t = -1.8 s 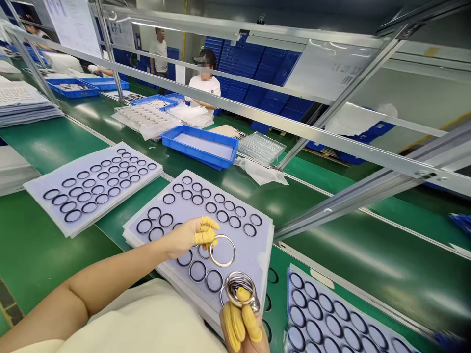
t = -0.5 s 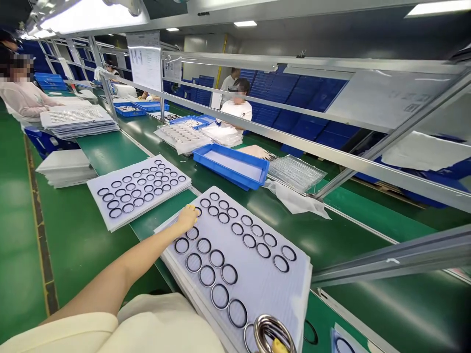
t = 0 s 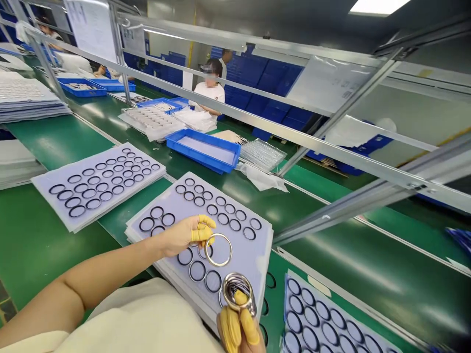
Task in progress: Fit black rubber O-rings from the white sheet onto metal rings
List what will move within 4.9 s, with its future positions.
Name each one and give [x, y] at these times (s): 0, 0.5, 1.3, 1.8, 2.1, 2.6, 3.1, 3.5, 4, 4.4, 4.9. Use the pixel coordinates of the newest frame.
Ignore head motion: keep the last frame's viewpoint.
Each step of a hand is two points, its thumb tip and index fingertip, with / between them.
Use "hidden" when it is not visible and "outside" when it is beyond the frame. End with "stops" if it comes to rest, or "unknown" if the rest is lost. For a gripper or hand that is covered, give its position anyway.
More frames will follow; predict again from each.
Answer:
stack of shiny metal rings: hidden [241, 302] [231, 307] [236, 314] [246, 314] [238, 313] [249, 335] [251, 341] [239, 321] [229, 314] [236, 314]
shiny metal ring: [219, 250] [233, 296] hidden hidden hidden hidden hidden hidden hidden hidden hidden
left hand: [215, 229]/[212, 227] [237, 270]/[234, 263] [239, 294]/[259, 299] [240, 300]/[257, 314] [226, 301]/[247, 283] [225, 344]/[215, 352] outside [238, 312]/outside [234, 321]/[220, 331] [235, 313]/[219, 320] [233, 299]/[237, 323]

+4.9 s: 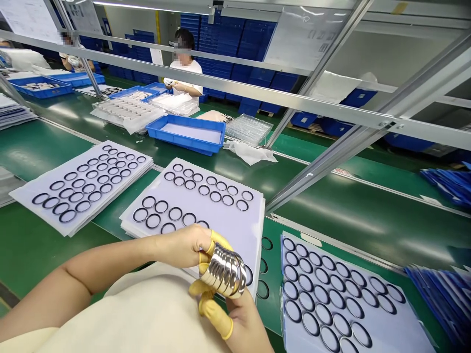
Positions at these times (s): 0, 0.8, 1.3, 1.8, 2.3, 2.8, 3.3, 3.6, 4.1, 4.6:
stack of shiny metal rings: [224, 272] [228, 264] [231, 261] [229, 264] [217, 263] [230, 271] [226, 269] [223, 257] [222, 256] [229, 257]
left hand: [220, 260]/[224, 279] [225, 254]/[221, 270] [226, 252]/[218, 267] [213, 257]/[213, 267] [178, 291]/[188, 295] [196, 300]/[188, 295] [220, 261]/[214, 270] [219, 250]/[215, 260] [212, 239]/[219, 258] [213, 242]/[211, 256]
right hand: [204, 302]/[195, 289] [216, 306]/[205, 270] [226, 287]/[203, 271] [211, 290]/[203, 265] [206, 320]/[196, 254] [223, 342]/[217, 239] [217, 312]/[222, 235] [217, 294]/[220, 236] [213, 287]/[200, 263] [212, 292]/[202, 261]

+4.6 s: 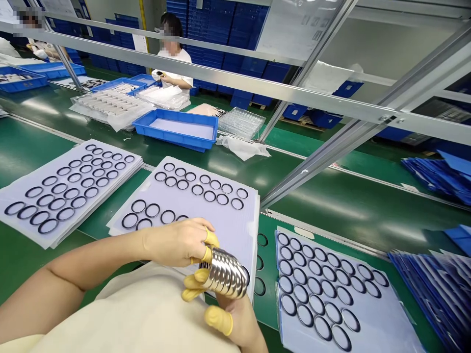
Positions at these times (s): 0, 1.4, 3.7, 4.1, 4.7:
stack of shiny metal rings: [224, 274] [226, 286] [236, 262] [195, 234] [214, 234]
left hand: [207, 256]/[205, 271] [221, 288]/[213, 285] [231, 263]/[236, 267] [187, 236]/[194, 234] [181, 231]/[190, 227]
right hand: [207, 319]/[195, 281] [199, 296]/[222, 244] [241, 273]/[232, 261] unknown

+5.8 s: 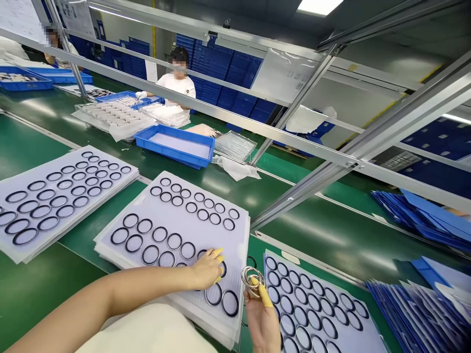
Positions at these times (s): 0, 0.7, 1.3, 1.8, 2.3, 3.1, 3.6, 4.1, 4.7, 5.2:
stack of shiny metal rings: [252, 281] [237, 265] [147, 210] [159, 214] [171, 210] [185, 219] hidden hidden hidden hidden
shiny metal ring: [229, 225] [229, 225] [229, 225] [229, 225] [229, 225] [229, 225] [229, 225] [229, 224] [180, 247] [188, 294]
shiny metal ring: [156, 191] [156, 191] [156, 191] [156, 191] [156, 191] [156, 191] [156, 191] [155, 189] [158, 236] [163, 302]
left hand: [221, 279]/[219, 274] [208, 266]/[213, 253] [126, 221]/[131, 213] [146, 212]/[146, 213] [154, 215]/[156, 212] [160, 223]/[163, 218] [159, 211]/[161, 210] [156, 192]/[156, 193] [159, 229]/[163, 236] [175, 277]/[165, 293]
right hand: [260, 283]/[254, 279] [231, 271]/[231, 268] [147, 212]/[146, 215] [157, 215]/[156, 218] [172, 204]/[170, 210] [177, 220]/[180, 222] [193, 227]/[195, 227] [226, 227]/[230, 225] [190, 249]/[185, 249] [206, 296]/[197, 298]

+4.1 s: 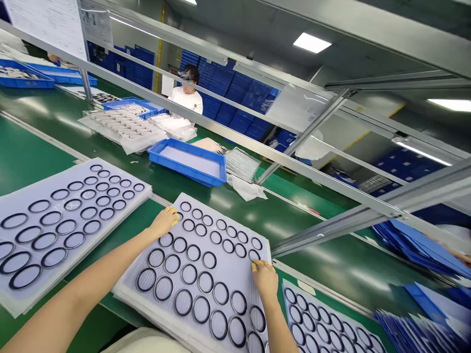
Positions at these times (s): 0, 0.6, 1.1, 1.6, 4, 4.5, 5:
second stack of shiny metal rings: hidden hidden hidden hidden outside [281, 350] [279, 345]
shiny metal ring: [255, 257] [247, 317] outside outside hidden hidden hidden
shiny metal ring: [177, 216] [220, 303] outside outside hidden hidden hidden
shiny metal ring: [188, 225] [188, 225] [188, 225] [188, 225] [265, 351] hidden hidden
shiny metal ring: [201, 229] [201, 229] [201, 229] [201, 229] [201, 229] [201, 230] [252, 302]
left hand: [179, 221]/[179, 220] [226, 297]/[221, 299] outside outside [275, 332]/[261, 313] [209, 239]/[209, 235] [254, 277]/[249, 273]
right hand: [253, 262]/[256, 258] [267, 326]/[252, 319] outside outside outside unknown

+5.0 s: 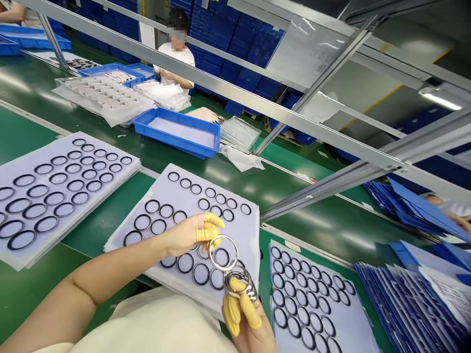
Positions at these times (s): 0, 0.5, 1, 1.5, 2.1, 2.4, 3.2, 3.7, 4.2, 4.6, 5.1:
second stack of shiny metal rings: [240, 283] [234, 292] [242, 293] [250, 293] [244, 288] [247, 290] [260, 287] [258, 287] [262, 288] [272, 296] [264, 290]
shiny metal ring: [223, 252] [227, 294] hidden hidden hidden hidden hidden hidden hidden hidden hidden
shiny metal ring: [204, 204] [204, 204] [203, 205] [216, 212] [236, 286] [242, 287] hidden hidden hidden hidden hidden
shiny metal ring: [216, 211] [216, 211] [216, 211] [216, 211] [216, 211] [216, 211] [241, 247] [249, 281] hidden hidden hidden
shiny metal ring: [228, 216] [228, 216] [228, 216] [228, 216] [228, 216] [228, 216] [228, 216] [228, 216] [228, 216] [239, 218] [261, 282]
left hand: [220, 230]/[220, 228] [223, 274]/[224, 260] [205, 215]/[206, 210] [215, 210]/[216, 210] [236, 275]/[234, 258] [235, 261]/[238, 250] [243, 232]/[239, 229] [252, 271]/[249, 260] [231, 227]/[235, 224] [244, 222]/[243, 221] [270, 261]/[263, 253]
right hand: [244, 293]/[234, 291] [234, 308]/[222, 310] unknown

